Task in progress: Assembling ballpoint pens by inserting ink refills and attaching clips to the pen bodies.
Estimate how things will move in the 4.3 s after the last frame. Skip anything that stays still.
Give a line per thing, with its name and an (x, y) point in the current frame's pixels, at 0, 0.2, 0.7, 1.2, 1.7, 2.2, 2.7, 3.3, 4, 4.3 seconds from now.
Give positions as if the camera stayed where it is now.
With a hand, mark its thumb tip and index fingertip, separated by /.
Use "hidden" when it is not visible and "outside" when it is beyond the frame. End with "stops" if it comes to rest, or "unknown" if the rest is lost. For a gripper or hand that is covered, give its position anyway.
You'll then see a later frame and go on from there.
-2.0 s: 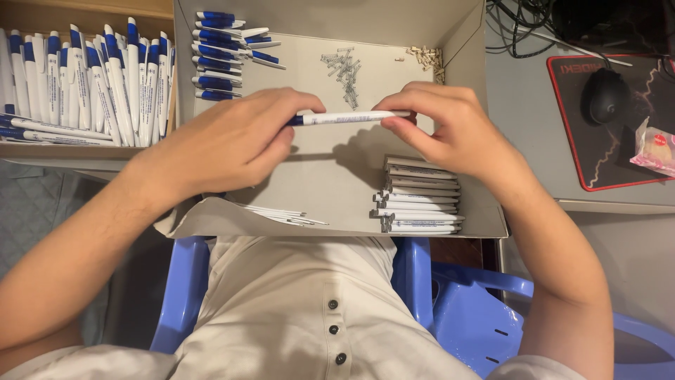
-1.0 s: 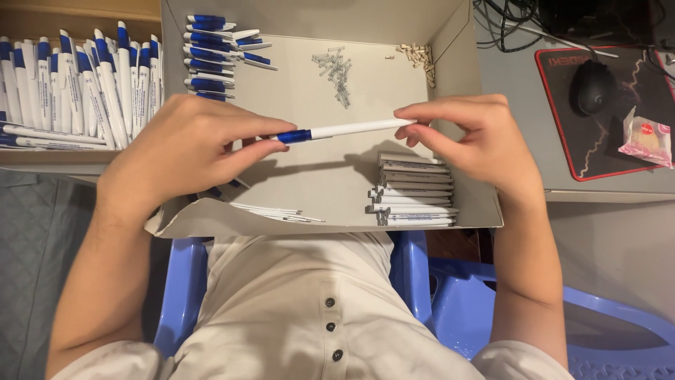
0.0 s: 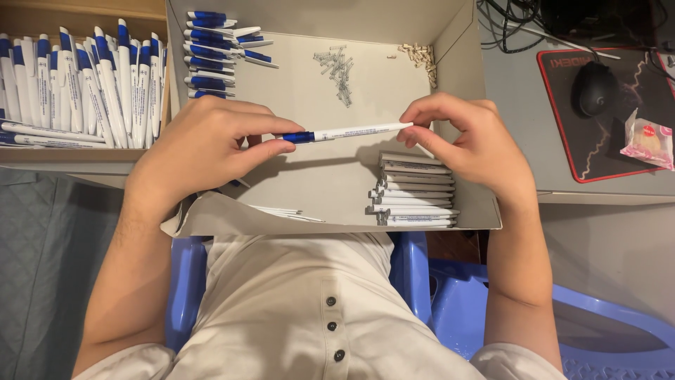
right hand: (405, 129)/(407, 131) (407, 128)/(406, 133) (407, 131)/(407, 134) (406, 134)/(408, 132) (408, 134)/(409, 131) (406, 138)/(406, 125) (408, 132)/(407, 140) (404, 138)/(405, 148) (404, 140)/(400, 143) (404, 139)/(399, 142)

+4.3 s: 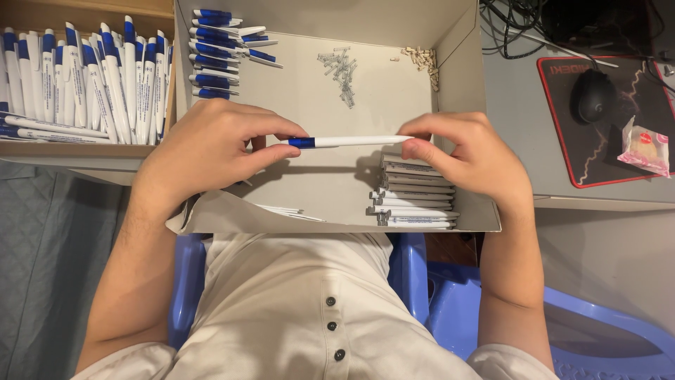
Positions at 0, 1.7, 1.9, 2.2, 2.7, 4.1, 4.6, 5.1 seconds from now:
white pen with blue top: (350, 140) hidden (92, 70) (114, 79) stops
right hand: (406, 141)/(401, 144) (418, 141)/(410, 147) (416, 141)/(409, 145) (421, 142)/(411, 145) (408, 141)/(414, 142) (413, 142)/(402, 146) (429, 69)/(414, 68) (370, 86)/(357, 87)

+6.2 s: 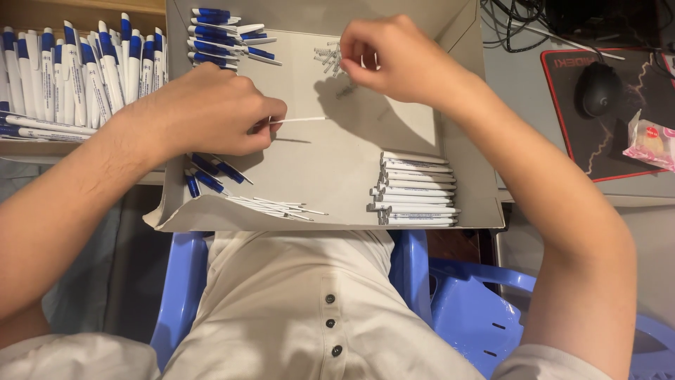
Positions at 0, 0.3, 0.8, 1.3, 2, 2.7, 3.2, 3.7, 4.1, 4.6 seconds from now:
thin white ink refill: (292, 120) (296, 108) (298, 106) (301, 112) (303, 108) (303, 115) (305, 106) (307, 114) (308, 116) (308, 121)
small metal spring: hidden (349, 89) (335, 97) (325, 105) (327, 100) (321, 109) (328, 97) (329, 108) (330, 112) (331, 120)
white pen barrel: (413, 157) (413, 157) (413, 157) (413, 157) (413, 157) (413, 157) (413, 157) (413, 157) (394, 151) (369, 122)
left hand: (258, 122)/(251, 128) (260, 119)/(256, 124) (261, 118)/(257, 123) (275, 120)/(281, 117) (275, 117)/(276, 114) (283, 122)/(274, 124) (280, 113)/(276, 114) (277, 118)/(277, 120) (278, 121)/(274, 121) (279, 123)/(271, 127)
right hand: (349, 65)/(350, 65) (357, 75)/(353, 73) (346, 96)/(341, 98) (332, 108)/(328, 102) (332, 108)/(328, 100) (330, 103)/(339, 117) (359, 73)/(350, 92) (396, 147)/(402, 153) (396, 146)/(402, 150) (369, 126)/(366, 118)

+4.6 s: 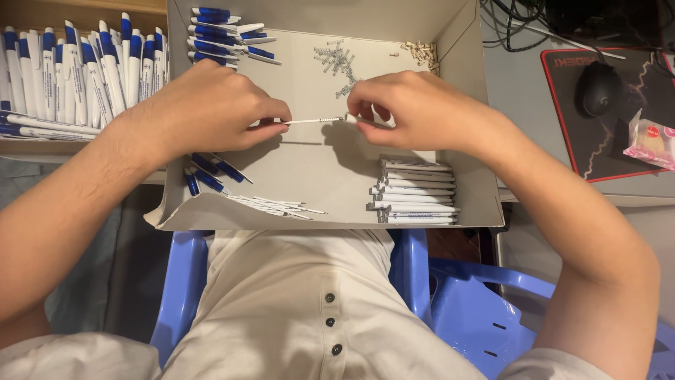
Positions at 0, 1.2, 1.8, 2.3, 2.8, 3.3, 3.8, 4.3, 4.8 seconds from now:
thin white ink refill: (307, 121) (322, 102) (329, 106) hidden hidden hidden hidden hidden hidden
white pen barrel: (367, 122) (345, 120) (344, 122) (344, 124) (336, 134) (337, 133) (338, 136) stops
small cream plastic pen part: (393, 54) (393, 54) (393, 54) (393, 54) (393, 54) (393, 54) (390, 70) (387, 85) (384, 101)
left hand: (278, 123)/(271, 127) (322, 115)/(337, 101) (321, 103)/(335, 98) (293, 92)/(302, 93) (325, 121)/(331, 121) (319, 124)/(336, 124) (315, 131)/(341, 128) (323, 130)/(340, 126) (326, 130)/(333, 128)
right hand: (368, 127)/(364, 118) (351, 126)/(350, 119) (347, 127)/(346, 121) (347, 127)/(344, 119) (343, 130)/(341, 122) (414, 61)/(413, 70) (415, 57)/(422, 52) (401, 56)/(411, 58) (389, 120)/(388, 115)

